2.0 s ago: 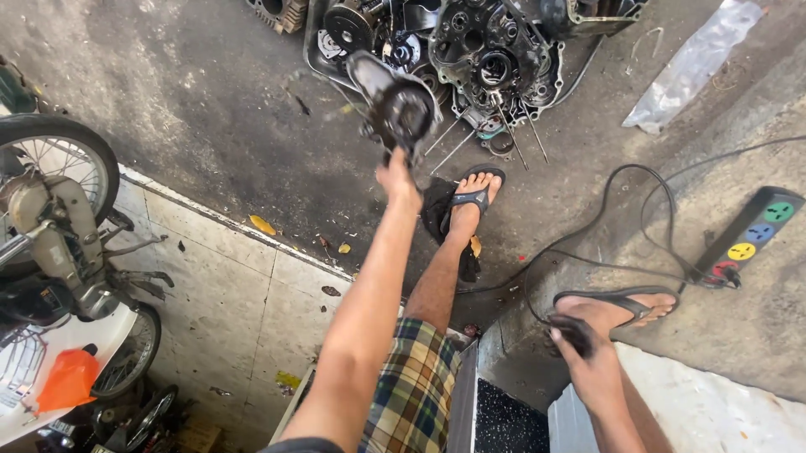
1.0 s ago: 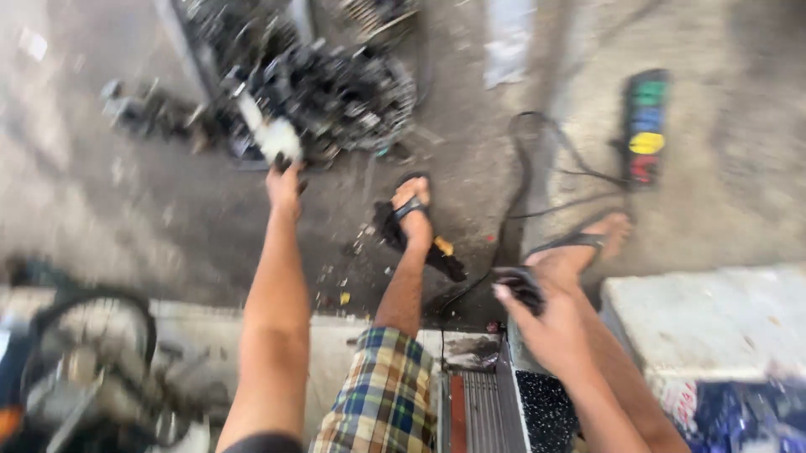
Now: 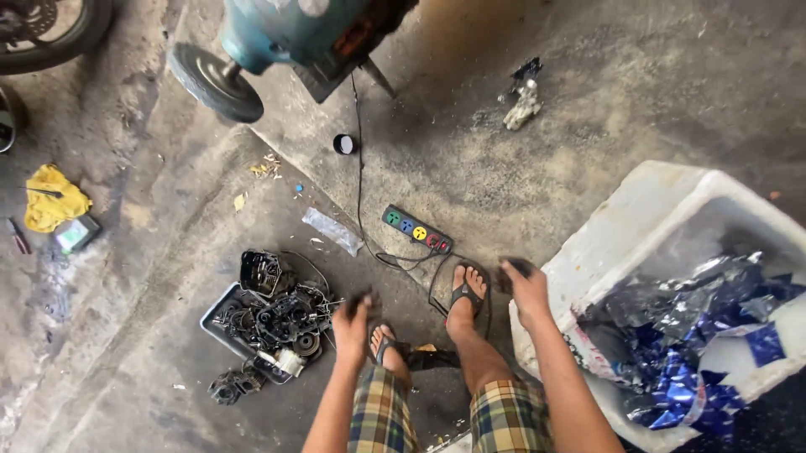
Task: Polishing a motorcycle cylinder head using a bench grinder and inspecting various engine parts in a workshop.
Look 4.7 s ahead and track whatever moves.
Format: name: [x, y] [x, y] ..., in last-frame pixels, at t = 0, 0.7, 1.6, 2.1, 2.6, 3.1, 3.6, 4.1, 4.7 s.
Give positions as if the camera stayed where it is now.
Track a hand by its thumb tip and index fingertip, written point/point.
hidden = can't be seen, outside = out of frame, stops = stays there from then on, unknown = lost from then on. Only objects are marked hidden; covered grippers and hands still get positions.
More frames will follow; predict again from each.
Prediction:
cylindrical metal engine part (starter motor): [523, 107] [523, 107] [521, 130] [512, 88] [485, 65] [488, 53] [501, 63] [474, 98] [487, 70]
left hand: [378, 297]/[375, 286] [381, 13]/[378, 19] [532, 59]/[507, 75] [546, 3]/[512, 31] outside outside outside [502, 27]/[465, 42] outside
right hand: [506, 260]/[507, 258] [531, 152]/[545, 162] [537, 56]/[540, 90] outside outside outside outside outside outside

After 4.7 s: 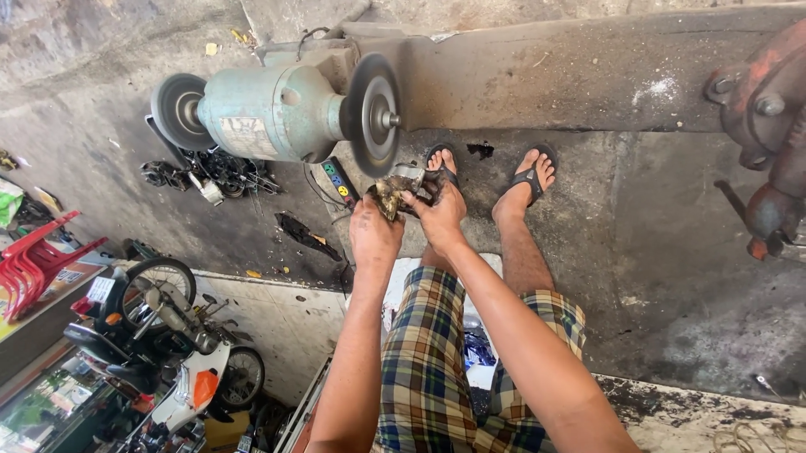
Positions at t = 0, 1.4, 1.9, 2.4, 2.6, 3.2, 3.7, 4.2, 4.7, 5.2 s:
cylindrical metal engine part (starter motor): [401, 190] [377, 173] [373, 195] [427, 251] [422, 251] [402, 182] [410, 178] [410, 213] [393, 182] [386, 192]
left hand: [399, 221]/[377, 209] [345, 168]/[348, 160] [351, 218]/[325, 189] [412, 263]/[387, 243] [402, 211]/[411, 212] [368, 178]/[380, 167] [376, 179]/[394, 166] [381, 202]/[385, 196] [353, 173]/[365, 181] [346, 191]/[358, 186]
right hand: [400, 196]/[421, 181] [383, 192]/[401, 168] [388, 214]/[400, 184] [408, 245]/[413, 224] [400, 249]/[408, 226] [398, 202]/[438, 156] [408, 207]/[446, 158] [416, 222]/[436, 191] [395, 194]/[440, 158] [393, 202]/[426, 161]

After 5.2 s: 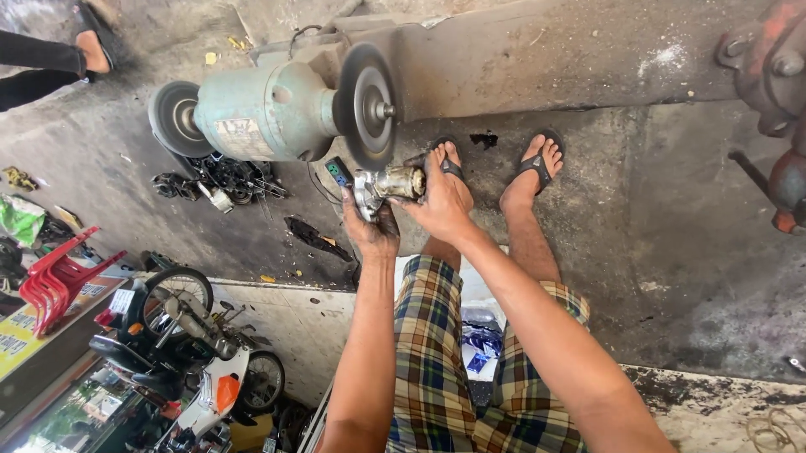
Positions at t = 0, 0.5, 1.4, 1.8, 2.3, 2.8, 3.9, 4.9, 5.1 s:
cylindrical metal engine part (starter motor): [388, 187] [390, 192] [385, 187] [391, 186] [400, 193] [407, 178] [393, 180] [389, 178] [376, 181]
left hand: [345, 189]/[357, 183] [348, 184]/[359, 181] [340, 175]/[356, 192] [358, 180]/[369, 183] [348, 183]/[377, 178] [372, 169]/[378, 171] [359, 174]/[365, 174] [359, 178]/[372, 173] [341, 186]/[355, 180]
right hand: [392, 197]/[425, 152] [404, 211]/[431, 167] [388, 187]/[411, 164] [390, 191]/[416, 170] [409, 201]/[428, 161] [409, 193]/[438, 151] [391, 193]/[427, 153] [382, 179]/[432, 145] [366, 181]/[393, 158]

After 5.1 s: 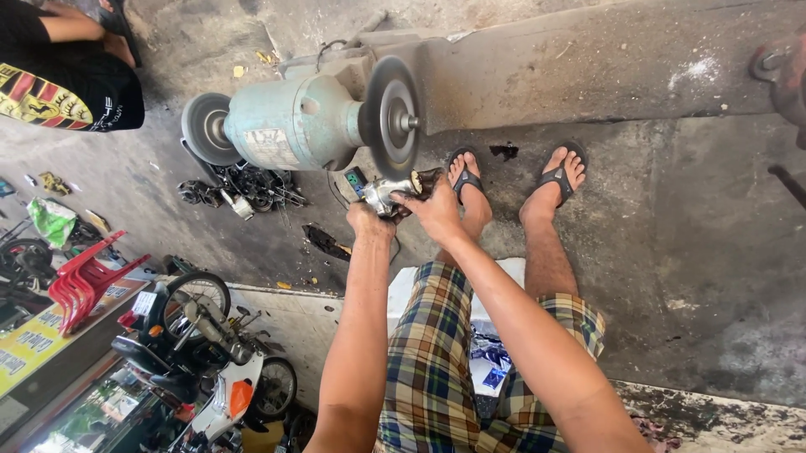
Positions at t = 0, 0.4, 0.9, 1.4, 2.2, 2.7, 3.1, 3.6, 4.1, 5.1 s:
cylindrical metal engine part (starter motor): [395, 193] [400, 202] [423, 180] [434, 168] [405, 187] [398, 192] [418, 182] [425, 175] [404, 186] [437, 180]
left hand: [360, 197]/[374, 191] [356, 179]/[367, 175] [391, 161]/[403, 166] [385, 155]/[400, 160] [368, 181]/[382, 186] [360, 184]/[374, 190] [384, 170]/[392, 170] [384, 167]/[399, 164] [362, 173]/[371, 166] [384, 160]/[399, 159]
right hand: [386, 192]/[413, 170] [401, 217]/[423, 188] [417, 185]/[457, 154] [425, 163]/[463, 147] [408, 187]/[438, 176] [395, 194]/[421, 180] [424, 186]/[464, 156] [422, 182]/[452, 154] [423, 192]/[441, 161] [441, 172]/[461, 165]

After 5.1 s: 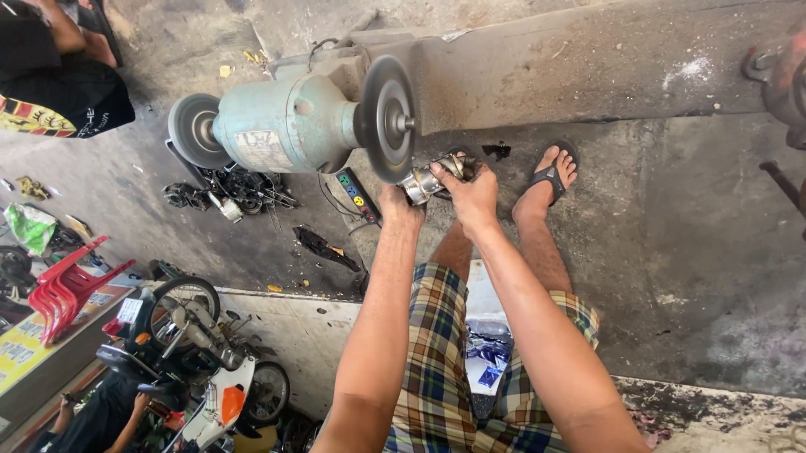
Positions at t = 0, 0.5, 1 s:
cylindrical metal engine part (starter motor): [432, 180] [438, 177] [418, 207]
left hand: [378, 161]/[392, 159] [392, 156]/[406, 157] [383, 193]/[397, 190]
right hand: [436, 172]/[456, 164] [444, 160]/[459, 162] [423, 218]/[438, 177]

